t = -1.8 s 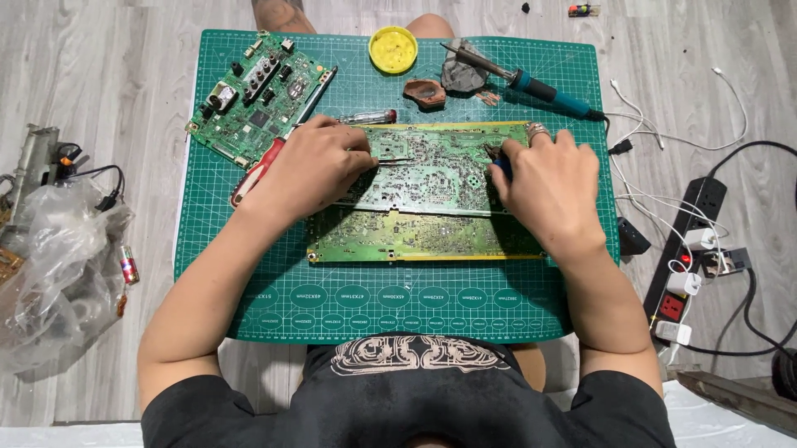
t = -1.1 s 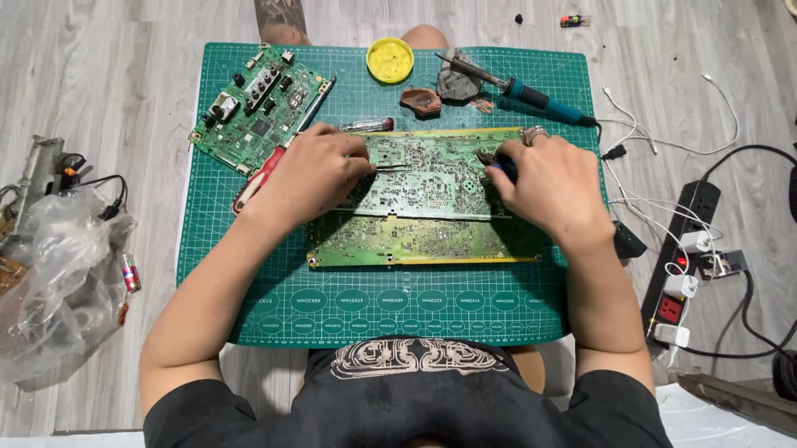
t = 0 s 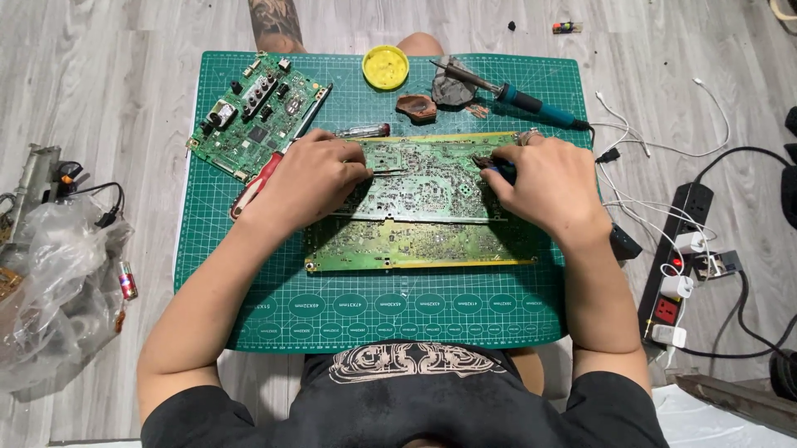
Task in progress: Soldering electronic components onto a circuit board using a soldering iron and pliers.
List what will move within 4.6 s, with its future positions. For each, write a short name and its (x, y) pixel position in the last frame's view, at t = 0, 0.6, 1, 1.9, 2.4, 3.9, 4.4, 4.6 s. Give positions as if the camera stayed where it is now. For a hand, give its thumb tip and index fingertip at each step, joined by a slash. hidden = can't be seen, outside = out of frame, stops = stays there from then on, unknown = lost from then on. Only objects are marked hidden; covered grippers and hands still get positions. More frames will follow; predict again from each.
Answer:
blue-handled pliers: (493, 167) (486, 168) (493, 167) (497, 165) (497, 163) (497, 160) (497, 158) (516, 147)
right hand: (491, 171)/(500, 159) (485, 172)/(493, 151) (491, 169)/(498, 152) (492, 169)/(498, 156) (490, 166)/(494, 153) (493, 167)/(489, 149) (495, 166)/(490, 152) (503, 151)/(495, 142)

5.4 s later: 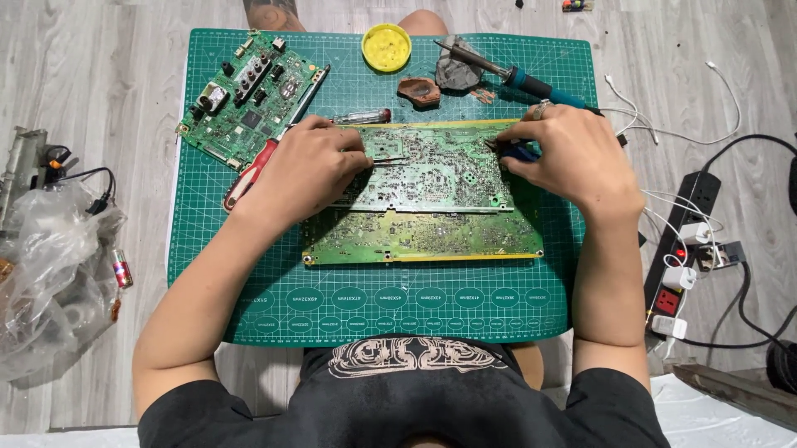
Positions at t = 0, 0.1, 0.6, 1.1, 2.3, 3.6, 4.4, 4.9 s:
right hand: (509, 165)/(510, 142) (507, 164)/(507, 144) (505, 158)/(507, 140) (511, 163)/(508, 142) (516, 153)/(504, 124) (526, 160)/(517, 134) stops

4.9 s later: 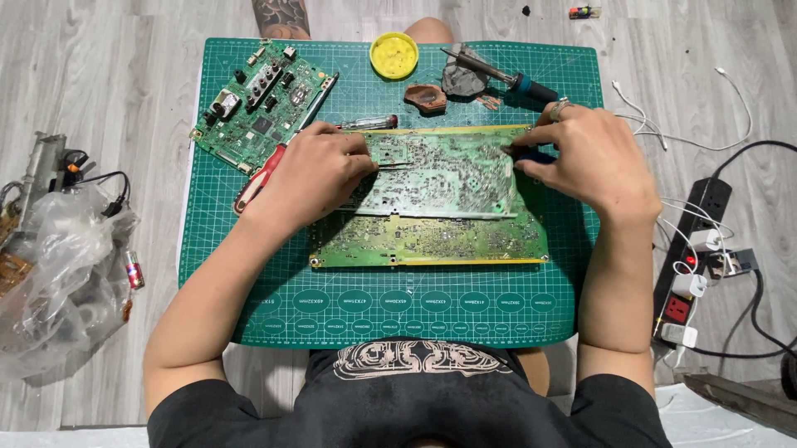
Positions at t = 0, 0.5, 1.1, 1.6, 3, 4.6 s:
blue-handled pliers: (528, 153) (523, 156) (517, 156) (516, 160) (514, 152) (509, 153)
metal tweezers: (395, 165) (394, 163) (393, 161) (393, 162) (372, 165) (372, 165)
long green circuit board with silver edge: (427, 174) (426, 173) (426, 171) (425, 173) (411, 177) (411, 177)
right hand: (527, 164)/(522, 139) (523, 169)/(521, 151) (518, 170)/(511, 151) (509, 176)/(503, 158) (513, 165)/(503, 138) (505, 168)/(501, 139)

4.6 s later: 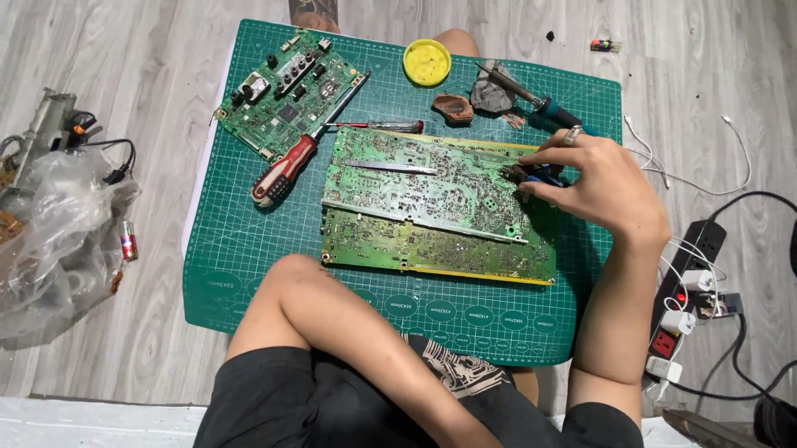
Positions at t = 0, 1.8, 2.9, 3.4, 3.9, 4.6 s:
blue-handled pliers: (533, 174) (541, 172) (536, 178) (538, 175) (535, 178) (549, 167)

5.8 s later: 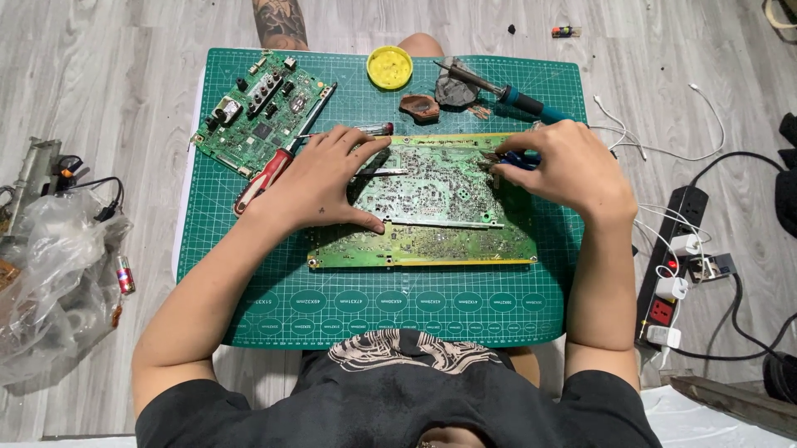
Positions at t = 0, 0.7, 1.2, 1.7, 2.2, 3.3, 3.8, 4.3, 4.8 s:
blue-handled pliers: (512, 159) (507, 161) (506, 161) (507, 161) (505, 161) (508, 159) (506, 158) (485, 180) (448, 211)
right hand: (498, 170)/(503, 155) (501, 175)/(506, 156) (498, 174)/(506, 156) (498, 171)/(504, 159) (495, 175)/(503, 156) (501, 168)/(505, 149) (499, 170)/(505, 153) (468, 182)/(473, 167) (437, 216)/(434, 202)

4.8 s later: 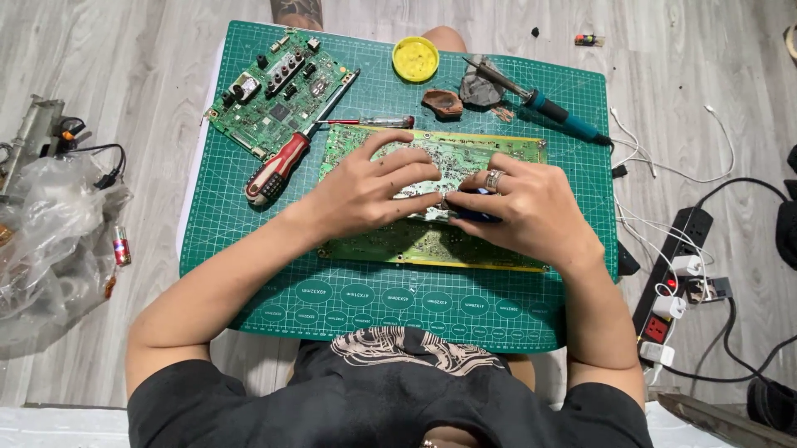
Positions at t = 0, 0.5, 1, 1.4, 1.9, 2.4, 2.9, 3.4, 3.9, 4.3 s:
blue-handled pliers: (468, 210) (466, 211) (484, 190) (493, 187) (492, 187) (493, 188) (491, 189) (489, 192) stops
left hand: (432, 193)/(438, 193) (442, 203)/(434, 208) (426, 177)/(416, 177) (428, 184)/(405, 170) (424, 184)/(409, 168) (420, 175)/(406, 166) (395, 136)/(394, 142) (365, 106)/(373, 106) (368, 106)/(365, 106) (362, 101)/(360, 100)
right hand: (456, 214)/(455, 200) (452, 222)/(454, 206) (466, 200)/(471, 183) (478, 192)/(482, 175) (480, 195)/(482, 178) (480, 196)/(483, 177) (480, 196)/(476, 174) (479, 200)/(474, 178) stops

